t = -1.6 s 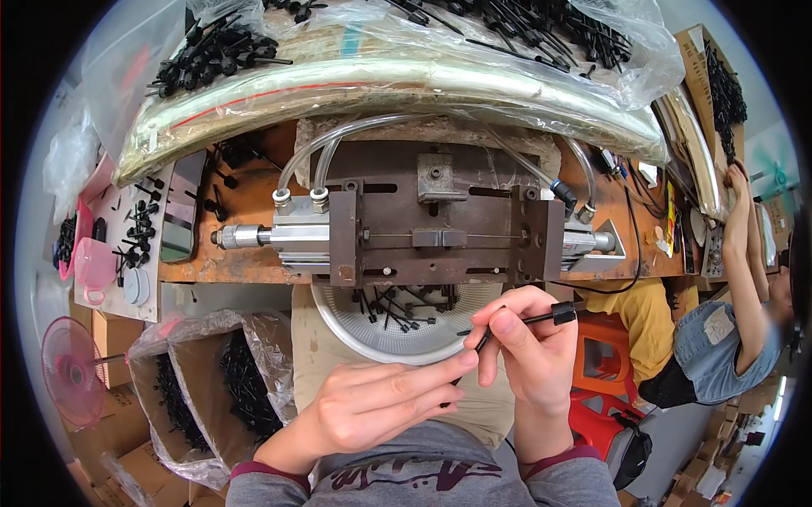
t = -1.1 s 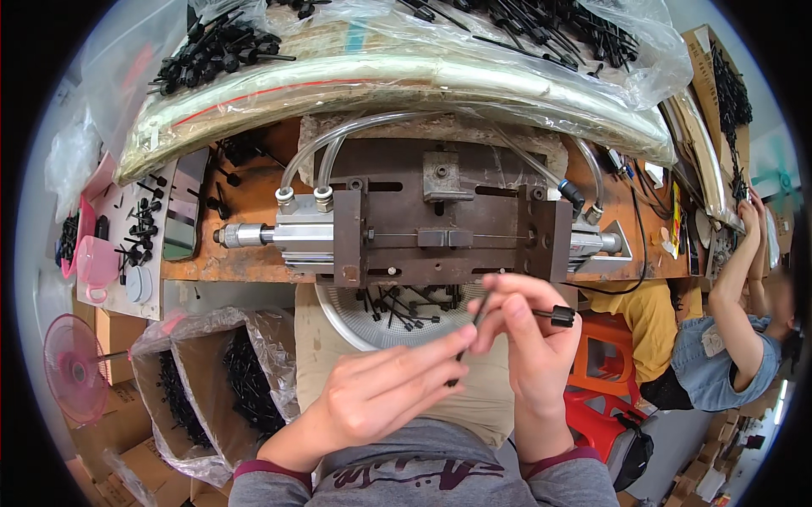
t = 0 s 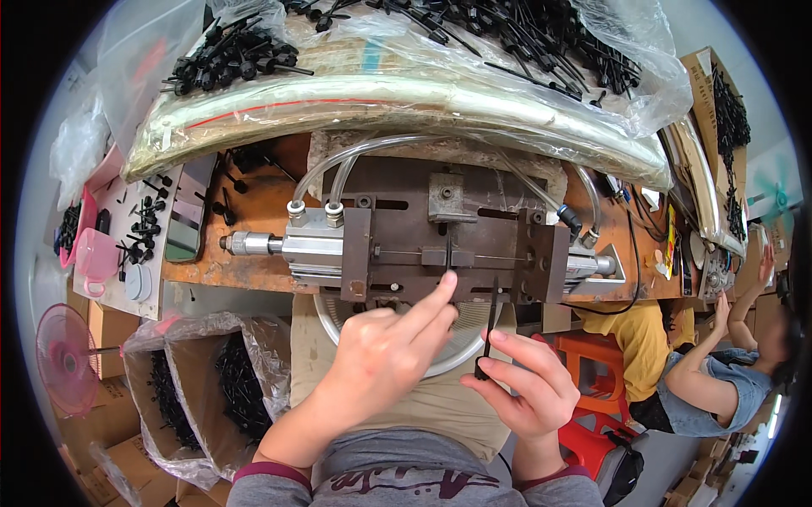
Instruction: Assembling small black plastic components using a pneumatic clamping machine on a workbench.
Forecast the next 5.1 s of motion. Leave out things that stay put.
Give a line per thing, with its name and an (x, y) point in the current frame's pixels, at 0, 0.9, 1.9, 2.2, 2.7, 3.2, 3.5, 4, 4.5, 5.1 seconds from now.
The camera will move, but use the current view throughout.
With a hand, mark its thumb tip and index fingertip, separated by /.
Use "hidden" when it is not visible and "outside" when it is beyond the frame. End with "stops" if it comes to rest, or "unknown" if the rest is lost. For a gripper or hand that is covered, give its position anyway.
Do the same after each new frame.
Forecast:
black plastic stem with knob: (488, 332) (449, 249) (427, 374) (424, 378) (416, 389) (429, 381) (428, 380) (428, 378) (428, 373) (448, 346)
left hand: (438, 334)/(440, 315) (424, 374)/(417, 364) (416, 380)/(442, 387) (414, 385)/(441, 391) (414, 390)/(434, 393) (420, 391)/(443, 390) (419, 390)/(442, 389) (419, 386)/(444, 387) (414, 384)/(441, 388) (434, 371)/(452, 356)
right hand: (459, 384)/(486, 362) (441, 318)/(451, 305) (446, 336)/(424, 336) (445, 335)/(423, 336) (476, 317)/(449, 319) (473, 327)/(444, 333) (470, 328)/(442, 333) (461, 334)/(435, 340) (474, 328)/(436, 324) (486, 316)/(475, 311)

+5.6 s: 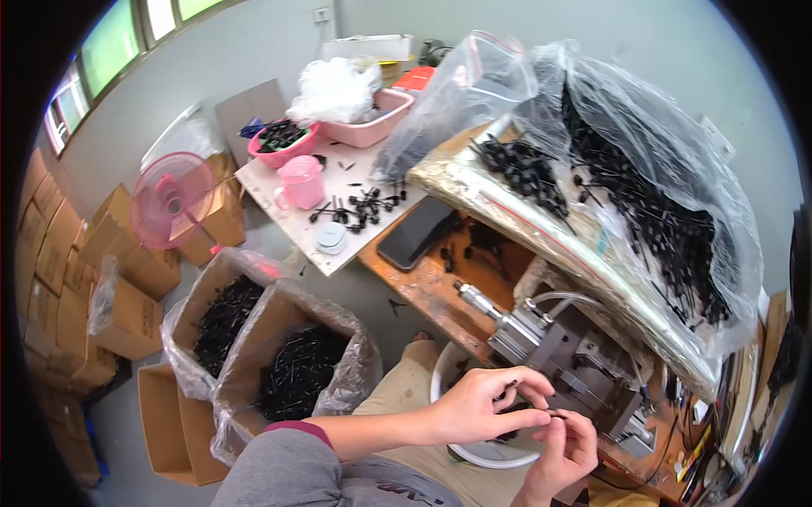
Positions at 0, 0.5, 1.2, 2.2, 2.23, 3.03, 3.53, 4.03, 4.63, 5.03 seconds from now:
black plastic stem with knob: (539, 412) (554, 294) (542, 136) hidden hidden hidden hidden hidden hidden hidden
black plastic stem with knob: hidden hidden hidden (637, 252) (637, 256) (647, 231) (618, 319) (562, 417) (576, 375) (573, 375)
black plastic stem with knob: hidden hidden hidden hidden hidden hidden hidden (530, 439) (545, 379) (543, 380)
left hand: (537, 421)/(550, 389) (579, 268)/(586, 248) (555, 145)/(531, 137) (619, 250)/(633, 236) (621, 252)/(632, 237) (642, 238)/(628, 223) (611, 421)/(611, 405) (558, 460)/(543, 452) (533, 431)/(571, 407) (526, 435)/(558, 429)
right hand: (551, 422)/(559, 415) (545, 430)/(560, 412) (518, 461)/(518, 453) (493, 471)/(492, 459) (491, 470)/(489, 459) (489, 464)/(487, 454) (561, 447)/(599, 437) (532, 451)/(561, 438) (541, 412)/(558, 408) (542, 414)/(553, 410)

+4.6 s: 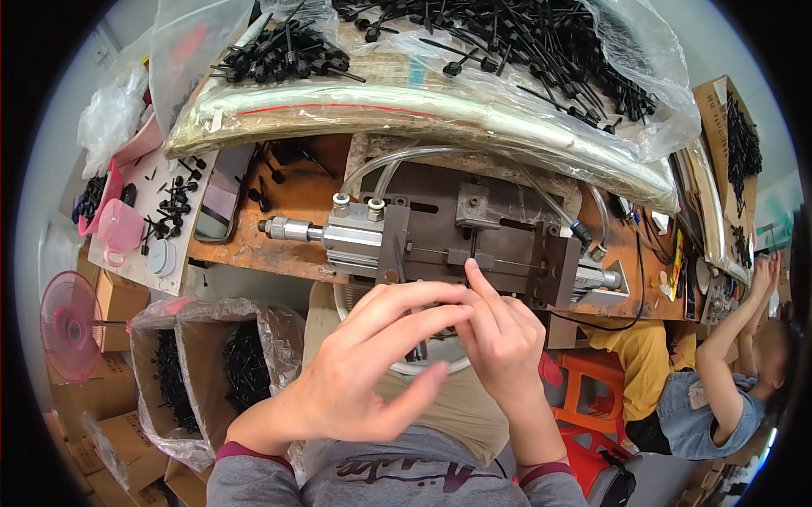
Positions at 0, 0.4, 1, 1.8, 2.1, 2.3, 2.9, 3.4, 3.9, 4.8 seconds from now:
black plastic stem with knob: (407, 292) (411, 289) (462, 293) (478, 245) (473, 249) (471, 247) (474, 244) hidden hidden hidden
black plastic stem with knob: hidden hidden hidden hidden hidden hidden hidden (561, 207) (474, 293) (469, 260)
black plastic stem with knob: hidden hidden hidden hidden hidden hidden (594, 47) (611, 157) (577, 262) (567, 286)
black plastic stem with knob: hidden hidden hidden hidden hidden hidden hidden (587, 217) (538, 298) (521, 323)
left hand: (433, 363)/(463, 316) (431, 367)/(464, 349) (439, 353)/(441, 328) (461, 318)/(465, 303) (460, 320)/(464, 303) (463, 317)/(466, 301) (464, 317)/(466, 303) (482, 331)/(475, 269) (460, 348)/(473, 320) (466, 334)/(478, 301)
right hand: (454, 311)/(471, 298) (457, 311)/(467, 301) (561, 68)/(578, 59) (553, 88)/(558, 56) (539, 96)/(546, 69) (532, 97)/(542, 74) (585, 49)/(580, 49) (608, 161)/(597, 161) (563, 273)/(561, 247) (555, 296)/(545, 288)

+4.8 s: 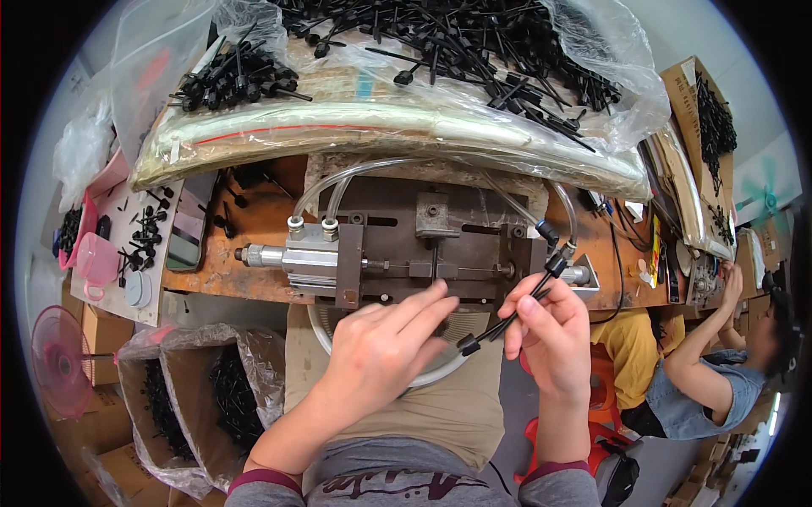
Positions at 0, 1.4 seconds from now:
black plastic stem with knob: (538, 289) (477, 310)
black plastic stem with knob: (492, 331) (437, 259)
right hand: (525, 300)/(515, 292) (463, 354)/(476, 334)

